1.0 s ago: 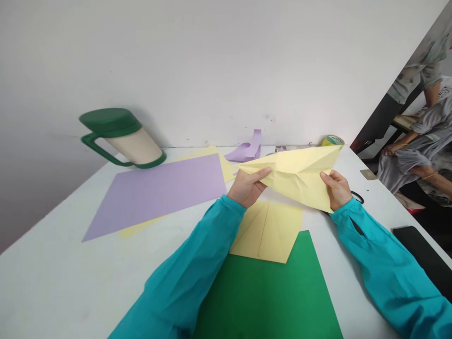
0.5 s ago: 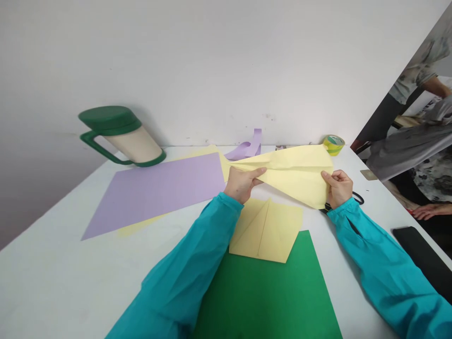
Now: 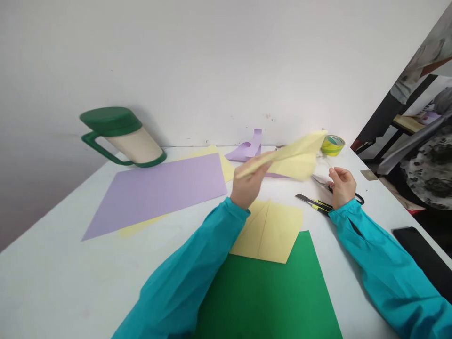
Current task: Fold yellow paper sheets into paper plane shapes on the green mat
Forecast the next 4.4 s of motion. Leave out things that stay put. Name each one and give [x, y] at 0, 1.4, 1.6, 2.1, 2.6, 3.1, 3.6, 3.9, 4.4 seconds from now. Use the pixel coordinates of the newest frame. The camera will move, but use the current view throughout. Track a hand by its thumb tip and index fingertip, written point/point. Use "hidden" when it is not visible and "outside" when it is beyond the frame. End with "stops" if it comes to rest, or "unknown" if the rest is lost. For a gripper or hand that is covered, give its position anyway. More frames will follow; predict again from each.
creased pointed yellow paper plane: [293, 158] [306, 171] [302, 173] [313, 165] [301, 175] [290, 164] [306, 167] [306, 167] [312, 171]
left hand: [274, 165]/[276, 159] [291, 185]/[285, 173] [293, 187]/[288, 176] [276, 172]/[283, 175] [286, 190]/[292, 182] [281, 181]/[283, 173] [285, 178]/[282, 180] [288, 178]/[285, 183] [286, 174]/[285, 165]
right hand: [330, 168]/[332, 171] [312, 181]/[314, 176] [311, 181]/[313, 177] [318, 177]/[323, 175] [314, 178]/[317, 171] [311, 187]/[316, 168] [312, 179]/[308, 185] [313, 177]/[310, 185] [334, 168]/[330, 186]

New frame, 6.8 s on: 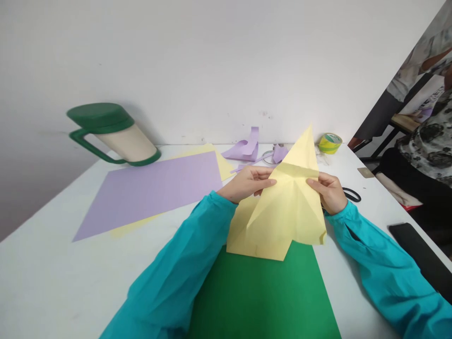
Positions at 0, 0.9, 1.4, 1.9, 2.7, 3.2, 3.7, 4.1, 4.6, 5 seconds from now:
creased pointed yellow paper plane: [294, 196] [297, 188] [293, 191] [293, 194] [291, 195] [289, 182] stops
left hand: [279, 182]/[284, 176] [269, 172]/[273, 177] [274, 182]/[276, 186] [280, 219]/[288, 209] [276, 208]/[280, 208] [276, 198]/[276, 204] [275, 196]/[270, 203] [276, 194]/[276, 189] [279, 203]/[284, 194] [281, 206]/[286, 210]
right hand: [307, 181]/[304, 176] [314, 182]/[304, 179] [307, 195]/[298, 194] [302, 212]/[295, 208] [306, 211]/[299, 209] [303, 199]/[306, 204] [303, 193]/[298, 193] [305, 192]/[304, 181] [300, 197]/[306, 206] [302, 198]/[307, 205]

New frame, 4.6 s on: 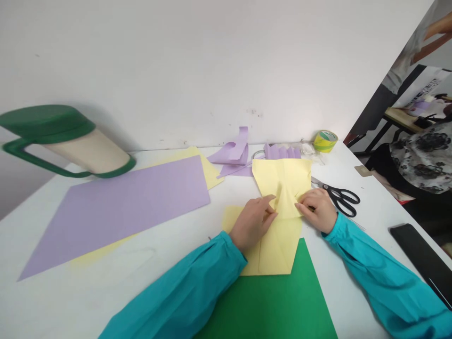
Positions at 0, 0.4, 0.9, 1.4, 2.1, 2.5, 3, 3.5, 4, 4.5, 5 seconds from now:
creased pointed yellow paper plane: [284, 186] [286, 187] [286, 188] [285, 188] [285, 188] [283, 189] [283, 187] [297, 191] [347, 171] [341, 184] [341, 184]
flat folded yellow paper sheet: [267, 245] [267, 245] [267, 245] [267, 245] [267, 245] [267, 245] [267, 245] [267, 245] [267, 245] [262, 245] [260, 236]
left hand: [274, 212]/[279, 201] [276, 215]/[281, 219] [270, 213]/[274, 220] [272, 215]/[277, 217] [281, 221]/[282, 221] [279, 221]/[280, 221] [278, 216]/[282, 214] [281, 216]/[284, 200] [268, 200]/[272, 204] [251, 271]/[253, 255] [261, 259]/[260, 221]
right hand: [297, 204]/[303, 213] [298, 205]/[304, 212] [299, 205]/[305, 212] [299, 205]/[305, 212] [303, 222]/[293, 210] [303, 218]/[292, 210] [301, 211]/[292, 210] [306, 214]/[296, 211] [327, 193]/[319, 188] [281, 267]/[273, 240] [276, 271]/[263, 250]

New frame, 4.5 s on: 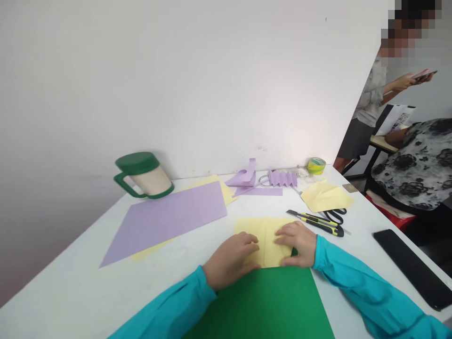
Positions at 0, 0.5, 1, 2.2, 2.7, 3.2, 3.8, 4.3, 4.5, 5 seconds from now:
creased pointed yellow paper plane: [326, 196] [326, 196] [326, 196] [325, 193] [322, 192] [289, 200] [276, 198] [279, 206] [279, 207] [279, 203]
left hand: [257, 264]/[259, 251] [265, 258]/[264, 228] [270, 225]/[255, 211] [309, 204]/[311, 191] [308, 202]/[307, 191] [284, 211]/[279, 195] [267, 202]/[267, 196] [254, 190]/[256, 192] [254, 186]/[254, 189] [267, 191]/[267, 192]
right hand: [281, 262]/[275, 241] [277, 267]/[267, 249] [279, 254]/[273, 242] [314, 202]/[316, 201] [313, 198]/[311, 199] [307, 205]/[307, 200] [287, 204]/[288, 198] [289, 203]/[292, 210] [291, 198]/[294, 204] [285, 215]/[284, 208]

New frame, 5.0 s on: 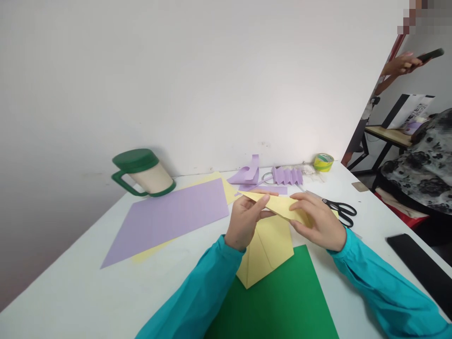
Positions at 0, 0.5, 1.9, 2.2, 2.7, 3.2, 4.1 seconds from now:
creased pointed yellow paper plane: [284, 207] [291, 236] [289, 212] [291, 215] [296, 245] [296, 235] [291, 217]
left hand: [270, 194]/[271, 194] [274, 197]/[276, 198] [280, 207]/[285, 201] [276, 206]/[286, 202] [283, 212]/[288, 197] [286, 218]/[293, 197] [283, 205]/[271, 188]
right hand: [291, 220]/[290, 212] [303, 199]/[300, 207] [306, 204]/[298, 202] [310, 209]/[301, 207] [303, 211]/[300, 210] [296, 231]/[296, 204] [301, 213]/[301, 187]

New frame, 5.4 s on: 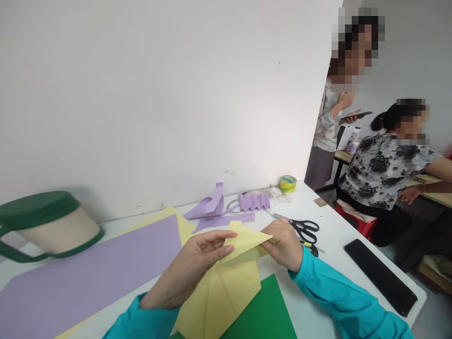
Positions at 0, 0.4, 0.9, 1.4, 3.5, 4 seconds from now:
creased pointed yellow paper plane: [244, 247] [251, 227] [286, 215] [298, 212] [288, 215] [288, 215]
flat folded yellow paper sheet: [220, 298] [220, 298] [222, 286] [228, 286] [241, 289] [237, 293]
left hand: [236, 245]/[235, 238] [229, 239]/[230, 231] [230, 324]/[232, 295] [226, 329]/[240, 318] outside outside
right hand: [254, 238]/[257, 244] [267, 227]/[265, 229] [290, 216]/[290, 219] [283, 219]/[280, 207] outside outside

